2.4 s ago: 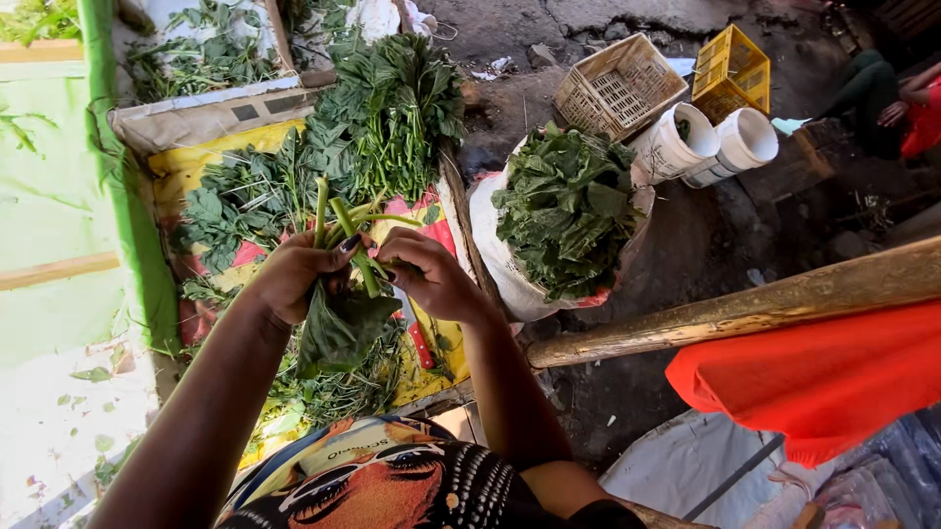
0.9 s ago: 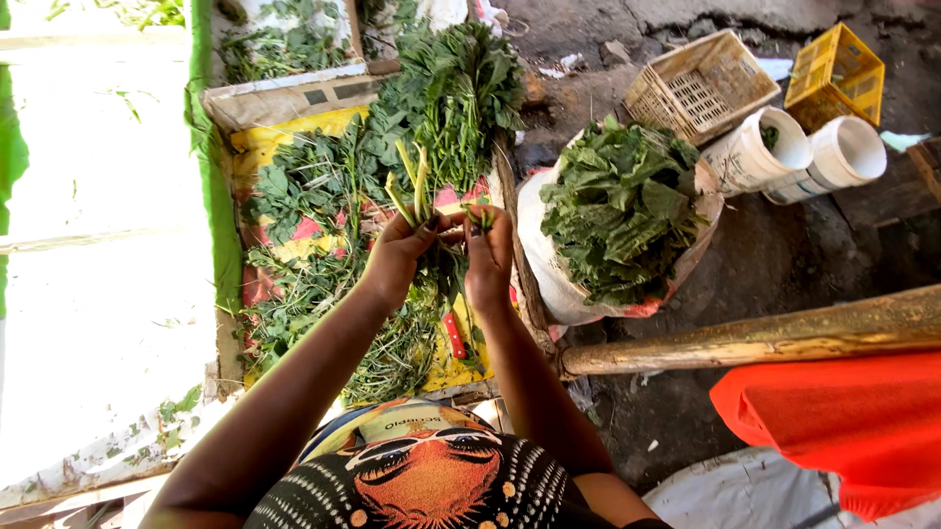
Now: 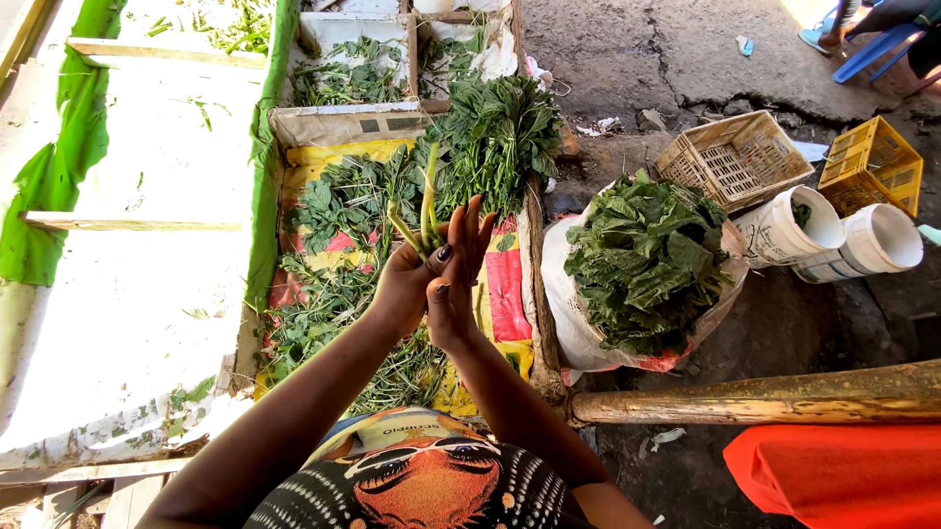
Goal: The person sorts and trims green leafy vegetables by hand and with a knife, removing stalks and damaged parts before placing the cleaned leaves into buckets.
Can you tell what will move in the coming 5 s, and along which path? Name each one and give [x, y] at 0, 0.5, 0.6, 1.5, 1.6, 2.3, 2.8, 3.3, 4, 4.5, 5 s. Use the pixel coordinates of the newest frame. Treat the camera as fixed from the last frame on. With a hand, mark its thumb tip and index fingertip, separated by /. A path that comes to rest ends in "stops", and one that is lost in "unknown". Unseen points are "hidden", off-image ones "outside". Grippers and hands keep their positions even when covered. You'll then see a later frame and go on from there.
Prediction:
bunch of leafy green stalks: [428, 247] [389, 259] [367, 257] [343, 319] [346, 334] [301, 396] [289, 397] [330, 367] [293, 388] [329, 379] [353, 376]
left hand: [444, 249]/[452, 230] [398, 248]/[404, 246] [375, 245]/[383, 245] [356, 320]/[360, 309] [356, 335]/[357, 329] [310, 397]/[310, 391] [304, 400]/[300, 394] [333, 371]/[335, 365] [299, 385]/[295, 381] [342, 380]/[333, 377] [364, 376]/[358, 372]
right hand: [439, 284]/[464, 207] [528, 220]/[522, 208] [558, 213]/[558, 197] [410, 307]/[412, 288] [403, 332]/[402, 315] [394, 377]/[392, 372] [371, 352]/[366, 351] [349, 368]/[347, 358] [380, 385]/[366, 365] [478, 366]/[507, 359] [494, 379]/[520, 368]

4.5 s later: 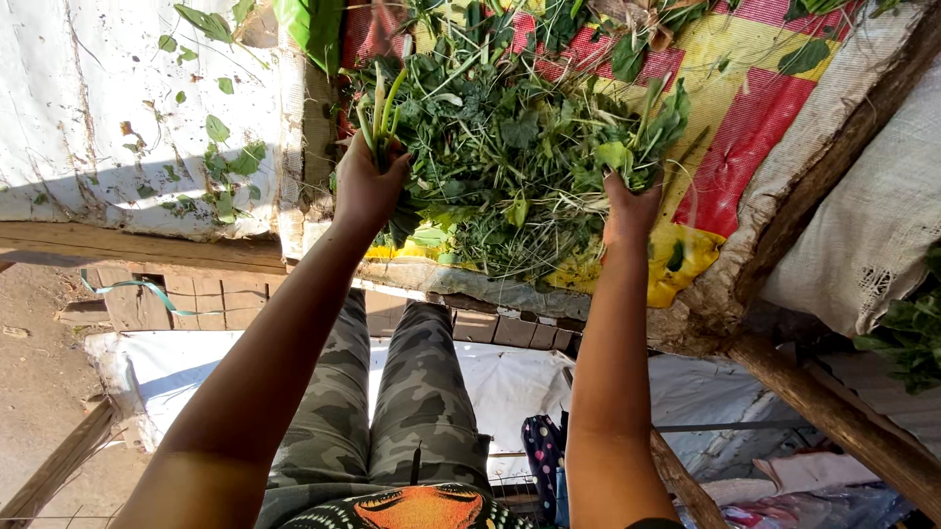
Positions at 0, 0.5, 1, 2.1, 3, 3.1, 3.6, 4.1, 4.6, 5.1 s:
bunch of leafy green stalks: [382, 150] [425, 158] [432, 155] [421, 163] [415, 162] [418, 160] [361, 156] [373, 140] [422, 141] [465, 192]
small round green leaf: hidden [588, 119] [555, 125] [456, 130] hidden hidden hidden hidden hidden hidden
pale stalk with green leaf: hidden hidden hidden hidden [512, 91] [464, 130] hidden hidden hidden hidden
broad dark green leaf: hidden hidden hidden hidden hidden hidden hidden hidden [593, 99] [491, 194]
left hand: [406, 159]/[389, 148] [443, 163]/[435, 151] [445, 156]/[448, 147] [438, 158]/[433, 156] [439, 148]/[443, 143] [443, 149]/[443, 132] [389, 149]/[384, 146] [396, 141]/[368, 142] [452, 131]/[453, 115] [468, 166]/[500, 148]
right hand: [610, 171]/[653, 167] [620, 190]/[666, 191] [568, 129]/[588, 118] [469, 214]/[458, 198] [553, 128]/[552, 120] [514, 156]/[511, 145] [529, 154]/[531, 144] [632, 47]/[656, 28] [624, 77]/[627, 65] [507, 238]/[507, 216]

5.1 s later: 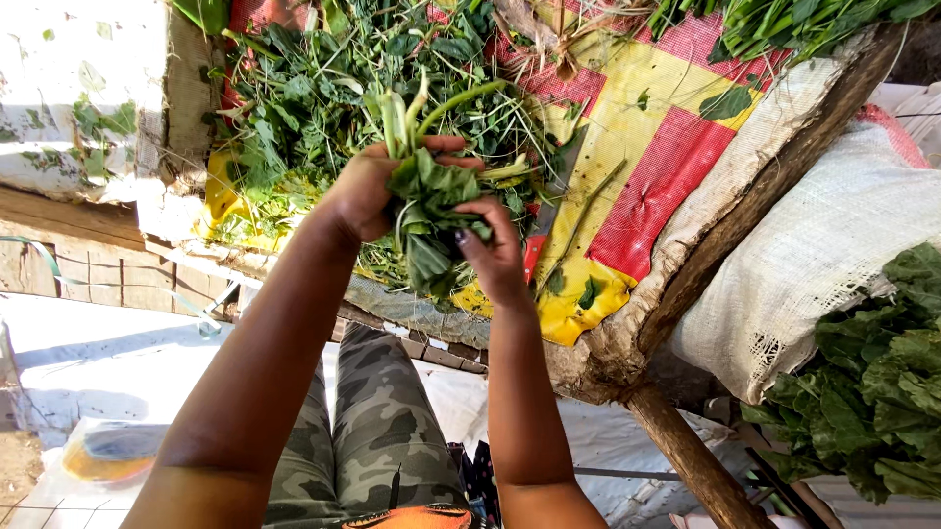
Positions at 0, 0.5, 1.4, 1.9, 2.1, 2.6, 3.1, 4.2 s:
bunch of leafy green stalks: [422, 184] [364, 218] [181, 130] [372, 147] [379, 128] [341, 152] [290, 151] [320, 156]
leafy green sprig: hidden hidden [453, 80] [466, 143] [449, 164] hidden hidden hidden
left hand: [427, 157]/[461, 142] [353, 187]/[385, 196] [183, 102]/[171, 104] [403, 143]/[404, 118] [408, 112]/[406, 105] [380, 166]/[377, 144] [296, 131]/[330, 90] [331, 152]/[362, 147]
right hand: [463, 236]/[464, 213] [390, 230]/[387, 208] [457, 99]/[461, 86] [478, 181]/[487, 143] [465, 191]/[478, 160] [390, 181]/[400, 148] [451, 163]/[454, 140] [384, 164]/[384, 154]

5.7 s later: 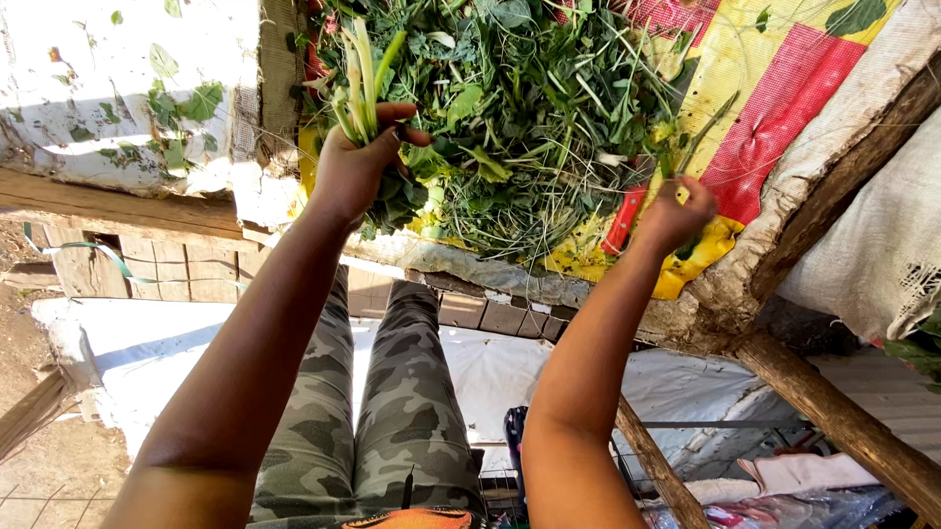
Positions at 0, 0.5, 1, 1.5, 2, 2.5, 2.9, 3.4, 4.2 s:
bunch of leafy green stalks: [373, 144] [391, 151] [403, 125] [349, 109] [384, 133] [388, 127] [410, 137] [425, 133] [293, 140]
left hand: [396, 130]/[410, 112] [418, 144]/[430, 121] [420, 119]/[438, 75] [368, 81]/[360, 82] [420, 122]/[425, 112] [419, 112]/[416, 96] [444, 132]/[449, 110] [467, 144]/[458, 131] [296, 112]/[300, 115]
right hand: [672, 177]/[686, 173] [486, 65]/[494, 58] [522, 117]/[527, 92] [513, 104]/[512, 80] [576, 37]/[596, 15] [591, 67]/[590, 62] [590, 104]/[587, 96] [500, 136]/[502, 124] [392, 172]/[399, 161]

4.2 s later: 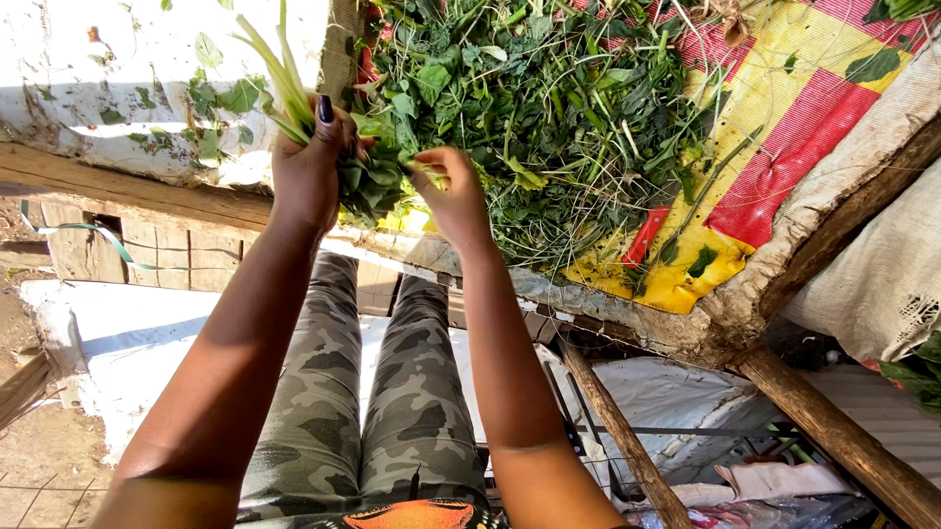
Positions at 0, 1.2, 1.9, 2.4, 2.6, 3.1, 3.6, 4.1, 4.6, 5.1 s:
bunch of leafy green stalks: [326, 135] [404, 145] [429, 178] [409, 157] [363, 149] [302, 154] [305, 159] [374, 163] [328, 145] [279, 152]
left hand: [334, 108]/[335, 110] [440, 143]/[445, 127] [451, 202]/[450, 190] [431, 160]/[443, 133] [384, 141]/[396, 136] [307, 130]/[313, 133] [327, 137]/[326, 133] [387, 135]/[399, 118] [341, 124]/[349, 123] [287, 122]/[299, 118]
right hand: [414, 173]/[421, 162] [524, 144]/[535, 128] [466, 195]/[467, 159] [435, 198]/[449, 123] [368, 230]/[412, 131] [422, 178]/[427, 160] [458, 131]/[458, 126] [457, 180]/[469, 169] [466, 194]/[456, 184] [446, 198]/[451, 196]

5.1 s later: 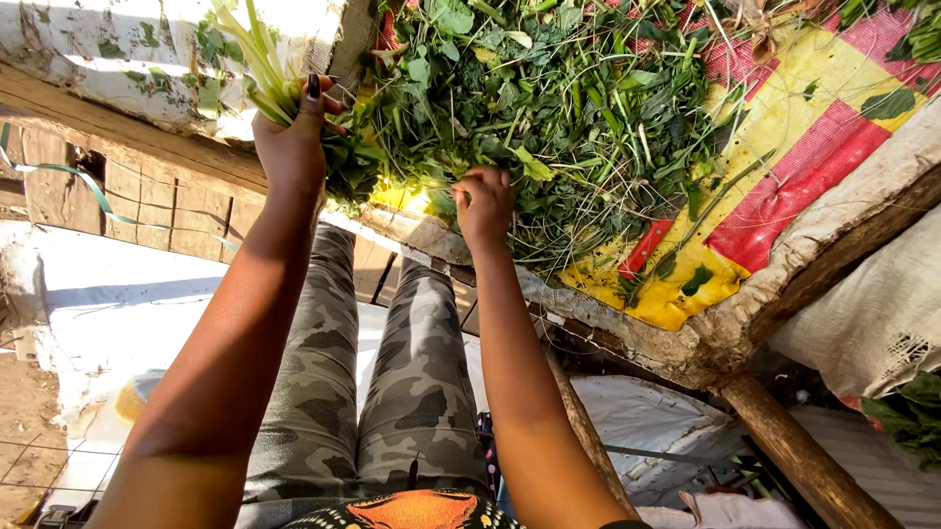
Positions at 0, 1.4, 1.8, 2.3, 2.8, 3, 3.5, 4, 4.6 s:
bunch of leafy green stalks: [301, 118] [377, 160] [269, 142] [297, 149] [306, 156] [315, 152] [312, 142] [330, 113] [334, 103]
pale green jagged leaf with long stem: hidden [509, 156] [491, 143] [488, 93] [452, 80] [390, 89] stops
left hand: [314, 87]/[326, 86] [379, 154]/[395, 134] [265, 115]/[273, 97] [305, 116]/[308, 110] [311, 125]/[318, 116] [318, 120]/[322, 115] [321, 116]/[324, 107] [356, 92]/[344, 88] [360, 91]/[347, 77]
right hand: [456, 188]/[461, 186] [433, 166]/[432, 155] [442, 148]/[442, 131] [587, 120]/[602, 67] [560, 147]/[580, 132] [460, 90]/[488, 40] [618, 71]/[618, 56] [398, 72]/[404, 18] [477, 43]/[478, 25]

